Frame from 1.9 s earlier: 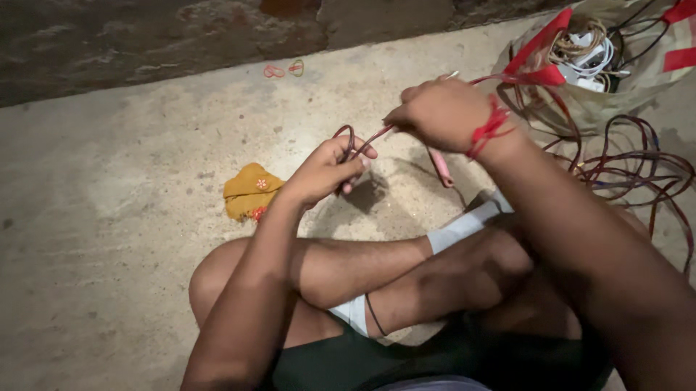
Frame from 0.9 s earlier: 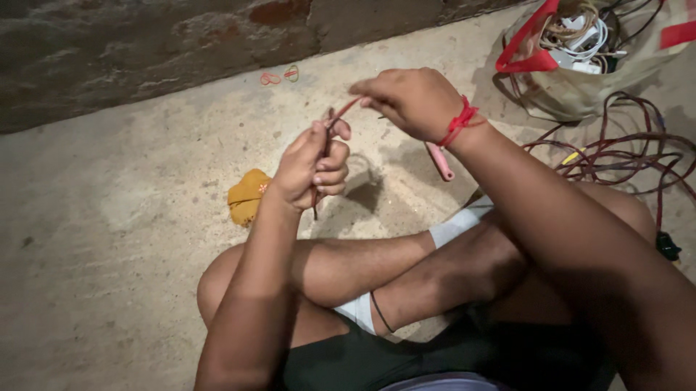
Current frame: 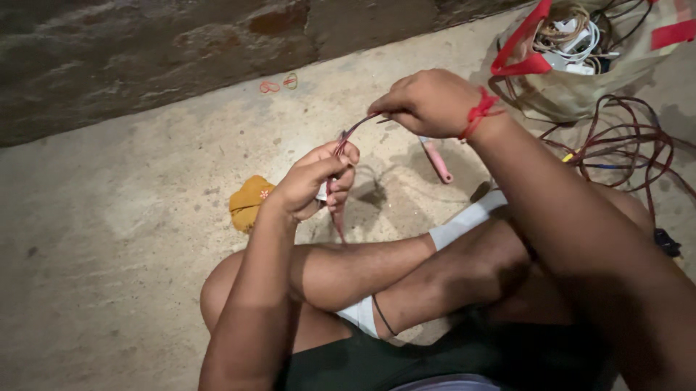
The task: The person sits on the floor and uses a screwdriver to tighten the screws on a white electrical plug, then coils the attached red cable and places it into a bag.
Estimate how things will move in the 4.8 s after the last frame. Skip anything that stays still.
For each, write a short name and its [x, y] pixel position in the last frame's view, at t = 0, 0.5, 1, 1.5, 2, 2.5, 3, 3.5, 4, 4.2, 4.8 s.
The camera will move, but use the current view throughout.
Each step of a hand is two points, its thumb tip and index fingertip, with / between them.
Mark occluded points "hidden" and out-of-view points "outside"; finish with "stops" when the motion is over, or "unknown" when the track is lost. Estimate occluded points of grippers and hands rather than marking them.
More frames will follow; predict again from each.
red cable with plug and black socket: [350, 130] [318, 112] [313, 79] [341, 114] [346, 168] [348, 128] [332, 185] [362, 131] [294, 132] [255, 133] [346, 116]
left hand: [348, 158]/[353, 162] [251, 119]/[256, 116] [160, 121]/[168, 123] [360, 136]/[367, 131] [335, 126]/[349, 126] [349, 138]/[366, 137] [345, 135]/[356, 154] [323, 148]/[342, 172] [138, 121]/[158, 129] [99, 144]/[113, 148] [318, 133]/[327, 145]
right hand: [390, 118]/[373, 112] [373, 141]/[356, 124] [425, 102]/[415, 96] [382, 186]/[384, 184] [384, 166]/[362, 160] [362, 171]/[352, 165] [350, 166]/[359, 141] [398, 91]/[398, 92] [444, 126]/[437, 127] [466, 139]/[462, 143] [359, 204]/[368, 193]

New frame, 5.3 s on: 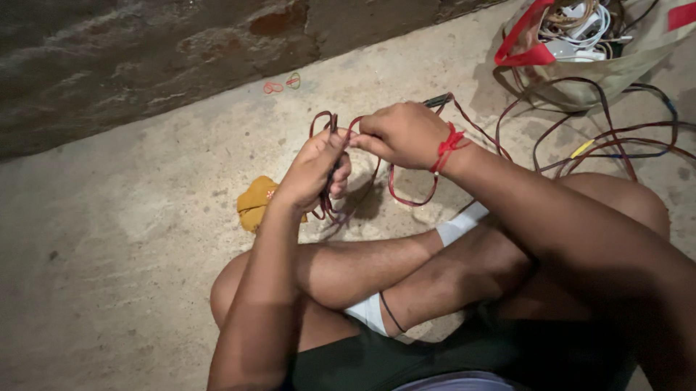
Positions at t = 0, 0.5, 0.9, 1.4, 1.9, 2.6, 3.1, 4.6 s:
red cable with plug and black socket: [350, 130] [359, 131] [319, 129] [346, 134] [372, 177] [340, 163] [331, 162] [342, 123]
left hand: [342, 136]/[353, 147] [299, 129]/[308, 141] [230, 117]/[249, 127] [302, 153]/[313, 165] [337, 176]/[352, 173] [259, 125]/[272, 141] [246, 123]/[257, 139] [336, 125]/[347, 138]
right hand: [354, 146]/[373, 138] [392, 135]/[409, 134] [450, 139]/[471, 153] [356, 156]/[348, 108] [357, 175]/[359, 168] [374, 167]/[377, 164] [418, 149]/[417, 147] [344, 186]/[349, 173]

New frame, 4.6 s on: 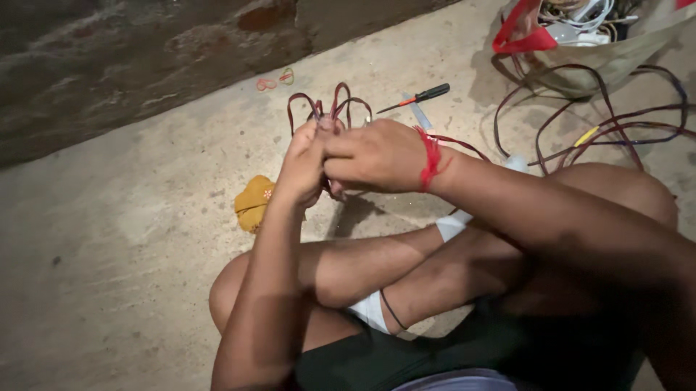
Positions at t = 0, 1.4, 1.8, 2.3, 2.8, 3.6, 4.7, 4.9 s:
red cable with plug and black socket: [335, 119] [273, 137] [281, 139] [316, 127] [328, 132] [333, 179] [296, 124] [319, 128]
left hand: [329, 122]/[341, 135] [138, 131]/[161, 144] [187, 118]/[206, 125] [329, 128]/[333, 139] [336, 133]/[343, 143] [291, 153]/[301, 161] [307, 123]/[314, 130] [332, 132]/[336, 136]
right hand: [338, 184]/[343, 171] [435, 104]/[440, 107] [435, 139]/[437, 136] [358, 203]/[358, 198] [351, 191]/[351, 179] [398, 122]/[393, 119] [387, 189]/[382, 184] [373, 194]/[360, 198]

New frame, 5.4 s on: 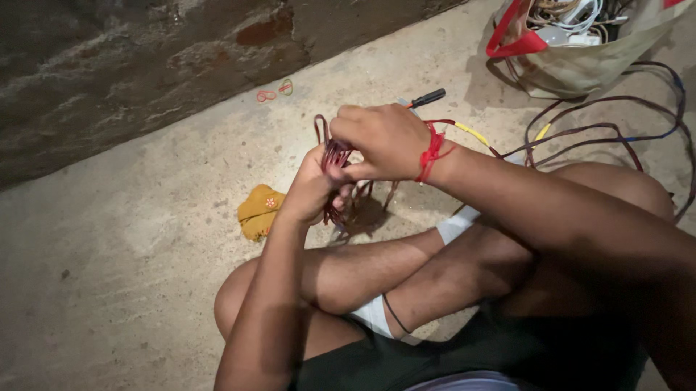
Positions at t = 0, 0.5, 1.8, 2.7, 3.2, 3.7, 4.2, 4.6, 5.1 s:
red cable with plug and black socket: [337, 161] [329, 156] [336, 141] [296, 153] [240, 145] [276, 151] [240, 140] [208, 155] [269, 126]
left hand: [350, 160]/[350, 155] [221, 176]/[233, 162] [350, 149]/[350, 154] [244, 143]/[247, 141] [159, 139]/[164, 143] [220, 135]/[228, 134] [128, 153]/[138, 152] [117, 179]/[130, 195] [292, 126]/[290, 129]
right hand: [333, 174]/[345, 143] [419, 85]/[424, 93] [370, 198]/[345, 193] [438, 117]/[439, 117] [472, 96]/[481, 89] outside/[453, 8] [417, 123]/[406, 115] [472, 102]/[465, 109] [359, 193]/[355, 188]

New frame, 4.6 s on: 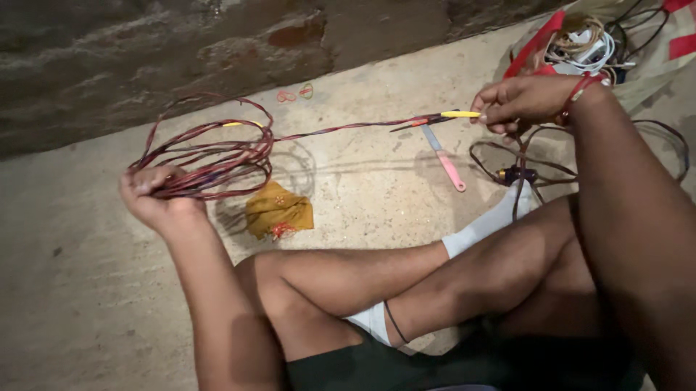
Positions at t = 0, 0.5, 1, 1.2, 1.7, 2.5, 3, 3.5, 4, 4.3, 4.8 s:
red cable with plug and black socket: [217, 152] [283, 128] [335, 135] [338, 167] [335, 188] [294, 153] [210, 151] [233, 133] [307, 130] [330, 143] [337, 165]
left hand: [120, 168]/[132, 185] [306, 131]/[303, 133] [337, 145]/[348, 149] [327, 142]/[354, 153] [313, 190]/[319, 187] [228, 141]/[232, 132] [78, 162]/[93, 183] [156, 139]/[160, 136] [352, 148]/[346, 139] [349, 159]/[345, 154] [361, 183]/[360, 165]
right hand: [478, 124]/[471, 129] [364, 201]/[360, 197] [342, 192]/[338, 155] [337, 190]/[351, 158] [421, 140]/[416, 139] [438, 56]/[447, 53] [433, 155]/[436, 154] [419, 167]/[414, 166] [381, 207]/[365, 210] [362, 201]/[366, 180] [363, 173]/[370, 153]

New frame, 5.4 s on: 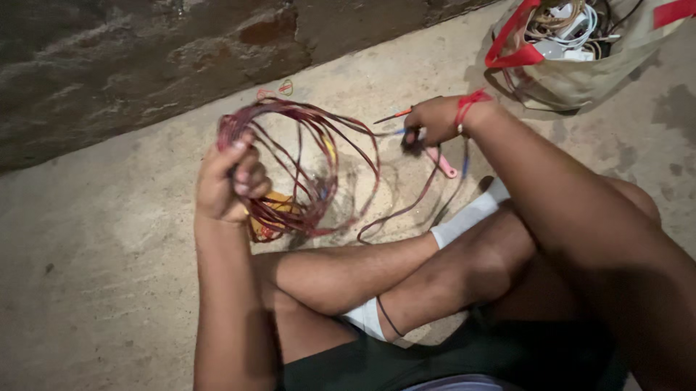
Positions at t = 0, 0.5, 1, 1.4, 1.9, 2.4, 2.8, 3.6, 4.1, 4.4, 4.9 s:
red cable with plug and black socket: [299, 168] [251, 155] [252, 155] [300, 177] [215, 146] [105, 128] [153, 98] [319, 164] [317, 177] [302, 178] [193, 142]
left hand: [241, 144]/[246, 140] [173, 141]/[177, 137] [167, 145]/[173, 140] [189, 227]/[206, 221] outside/[15, 212] outside [181, 80]/[168, 80] [294, 140]/[317, 154] [309, 174]/[313, 172] [150, 159]/[190, 164] outside
right hand: [426, 142]/[407, 142] [458, 116]/[455, 117] [432, 142]/[457, 130] [356, 83]/outside [372, 90]/[366, 84] [387, 186]/[373, 172] [350, 188]/[341, 180] [317, 172]/[322, 152] [342, 153]/[344, 142] [399, 101]/[393, 105] [417, 111]/[420, 119]

